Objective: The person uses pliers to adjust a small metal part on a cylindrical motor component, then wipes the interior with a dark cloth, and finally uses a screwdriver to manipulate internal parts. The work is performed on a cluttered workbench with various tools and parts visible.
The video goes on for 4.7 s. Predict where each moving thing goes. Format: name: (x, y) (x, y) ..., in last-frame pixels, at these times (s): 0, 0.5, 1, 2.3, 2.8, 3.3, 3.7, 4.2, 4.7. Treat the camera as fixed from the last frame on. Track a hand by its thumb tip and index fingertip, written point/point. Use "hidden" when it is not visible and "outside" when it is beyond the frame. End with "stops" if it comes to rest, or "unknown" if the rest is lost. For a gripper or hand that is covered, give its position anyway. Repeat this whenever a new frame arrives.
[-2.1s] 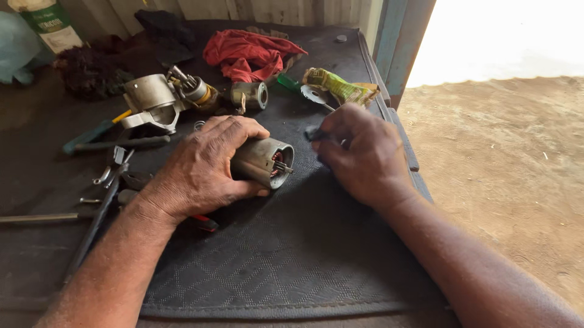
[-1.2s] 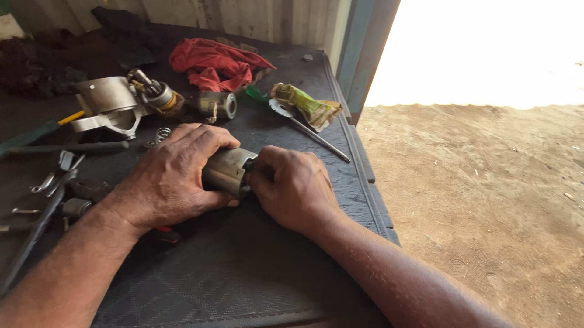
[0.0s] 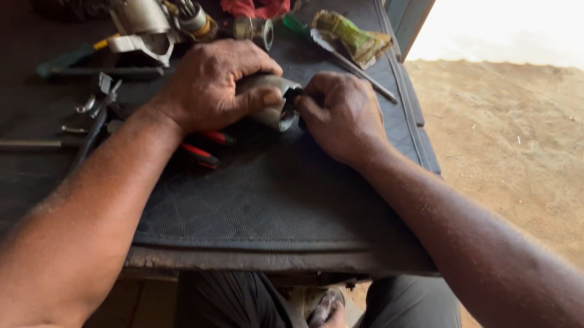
small dark cloth: (295, 98) (294, 95) (291, 96) (326, 88) (320, 98) (331, 110) (330, 109) (336, 82) (336, 82)
screwdriver shaft with yellow sleeve: (103, 43) (103, 43) (103, 43) (103, 43) (103, 43) (107, 42) (110, 42) (134, 13) (400, 48)
blue screwdriver handle: (64, 58) (64, 58) (64, 58) (64, 58) (64, 58) (64, 58) (83, 56) (95, 69) (197, 99)
right hand: (300, 100)/(309, 103) (299, 92)/(305, 94) (292, 94)/(302, 96) (336, 94)/(329, 81) (329, 91)/(330, 94) (333, 82)/(352, 107) (326, 99)/(341, 103) (334, 69)/(347, 49) (420, 33)/(397, 48)

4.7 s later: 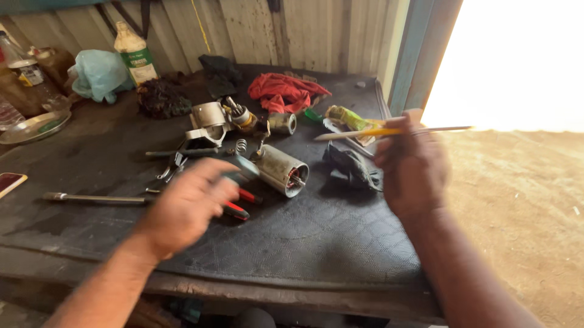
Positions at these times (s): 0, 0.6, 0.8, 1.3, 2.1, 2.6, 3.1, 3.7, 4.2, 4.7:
cylindrical metal motor housing: (280, 170) (280, 170) (280, 170) (280, 170) (291, 185) (291, 183) stops
screwdriver shaft with yellow sleeve: (388, 132) (366, 161) (402, 150) (382, 174) (377, 202) (361, 210) (360, 203) (367, 201) (360, 202) (370, 209)
blue screwdriver handle: (239, 170) (285, 177) (226, 150) (209, 159) (182, 172) stops
left hand: (232, 181)/(243, 175) (303, 192)/(293, 192) (235, 166)/(229, 157) (242, 153)/(237, 136) (309, 153)/(298, 153) (310, 152)/(300, 150) (314, 151)/(301, 151) (311, 149)/(297, 150) (312, 152)/(296, 153) (310, 155)/(300, 144)
right hand: (402, 122)/(387, 132) (342, 170)/(341, 170) (359, 153)/(361, 153) (346, 177)/(351, 173) (334, 198)/(341, 195) (322, 201)/(330, 197) (322, 198)/(328, 193) (328, 198)/(334, 196) (321, 195)/(328, 191) (329, 198)/(335, 196)

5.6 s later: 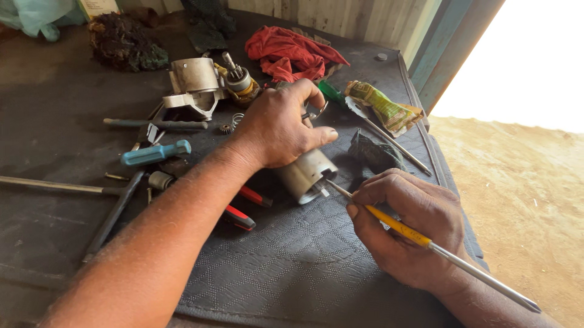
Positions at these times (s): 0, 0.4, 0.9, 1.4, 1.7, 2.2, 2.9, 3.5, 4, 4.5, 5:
cylindrical metal motor housing: (304, 173) (303, 175) (301, 175) (300, 173) (300, 174) (314, 169) (327, 169) (329, 168) (329, 168) (336, 163) (326, 161)
screwdriver shaft with yellow sleeve: (403, 230) (401, 237) (380, 236) (377, 235) (376, 236) (386, 228) (413, 225) (407, 227) (408, 226) (417, 212) (419, 225)
left hand: (333, 136)/(317, 102) (332, 136)/(315, 107) (329, 134)/(311, 111) (328, 134)/(310, 112) (329, 132)/(311, 110) (330, 155)/(324, 140) (349, 141)/(334, 137) (351, 141)/(337, 137) (350, 140)/(337, 136) (355, 153)/(350, 141) (347, 128)/(328, 132)
right hand: (351, 207)/(360, 207) (346, 214)/(357, 211) (336, 214)/(346, 213) (335, 211)/(344, 210) (335, 211)/(345, 210) (341, 202)/(354, 201) (363, 200)/(372, 198) (357, 197)/(370, 197) (357, 198)/(368, 196) (370, 187)/(377, 186) (371, 195)/(379, 195)

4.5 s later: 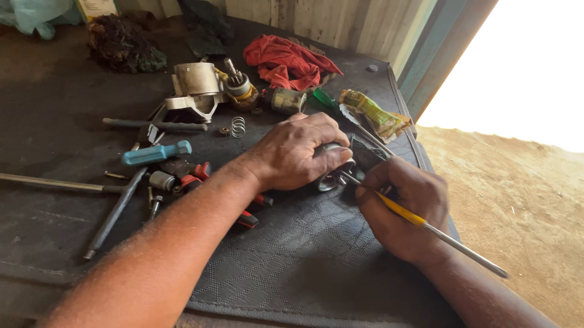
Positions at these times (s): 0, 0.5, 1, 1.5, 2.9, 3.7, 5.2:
cylindrical metal motor housing: (330, 167) (321, 165) (308, 174) (312, 176) stops
screwdriver shaft with yellow sleeve: (406, 213) (409, 225) (409, 233) (397, 228) (397, 242) (390, 237) (431, 189)
left hand: (349, 157)/(344, 146) (341, 134)/(323, 137) (338, 135)/(315, 153) (333, 142)/(322, 137) (334, 141)/(315, 124) (338, 136)/(318, 126) (341, 142)/(323, 141)
right hand: (363, 190)/(370, 189) (364, 197)/(371, 197) (362, 208)/(368, 208) (350, 204)/(358, 203) (351, 215)/(358, 213) (347, 208)/(356, 208) (378, 183)/(375, 184)

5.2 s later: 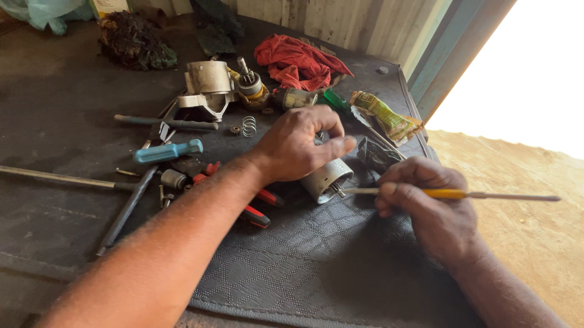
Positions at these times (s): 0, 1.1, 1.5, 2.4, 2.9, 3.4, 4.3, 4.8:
cylindrical metal motor housing: (325, 176) (316, 187) (318, 186) (312, 188) (310, 178) (328, 183) stops
screwdriver shaft with yellow sleeve: (443, 194) (424, 224) (415, 238) (398, 247) (389, 241) (396, 236) (413, 243) (402, 237)
left hand: (352, 144)/(334, 142) (361, 145)/(332, 153) (361, 145)/(332, 152) (355, 147)/(328, 153) (342, 174)/(320, 152) (359, 156)/(334, 154) stops
right hand: (389, 186)/(385, 187) (363, 205)/(377, 208) (358, 213)/(369, 212) (349, 218)/(363, 218) (345, 215)/(359, 215) (355, 211)/(369, 211) (361, 213)/(375, 217) (359, 210)/(373, 212)

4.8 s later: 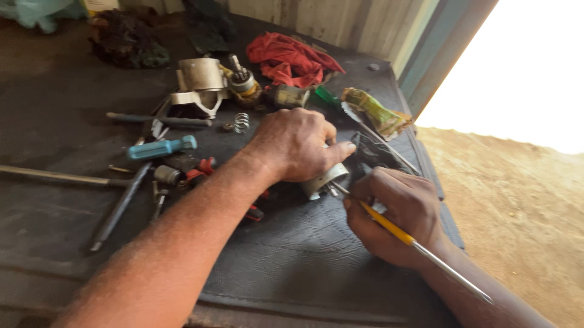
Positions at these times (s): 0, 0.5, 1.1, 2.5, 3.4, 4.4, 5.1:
cylindrical metal motor housing: (322, 178) (323, 178) (331, 176) (302, 180) (305, 183) (301, 183) (296, 181)
small dark cloth: (378, 156) (378, 156) (378, 156) (364, 151) (348, 194) (315, 190) (313, 192)
screwdriver shaft with yellow sleeve: (391, 228) (403, 236) (386, 236) (412, 189) (352, 169) stops
left hand: (354, 150)/(329, 149) (355, 148)/(328, 137) (362, 146)/(332, 139) (327, 136)/(313, 135) (334, 149)/(318, 150) (326, 141)/(315, 145) (318, 140)/(306, 147)
right hand: (351, 203)/(364, 205) (356, 204)/(367, 206) (355, 209)/(365, 208) (377, 166)/(383, 166) (368, 165)/(343, 150) (312, 201)/(313, 193) (309, 191)/(316, 188)

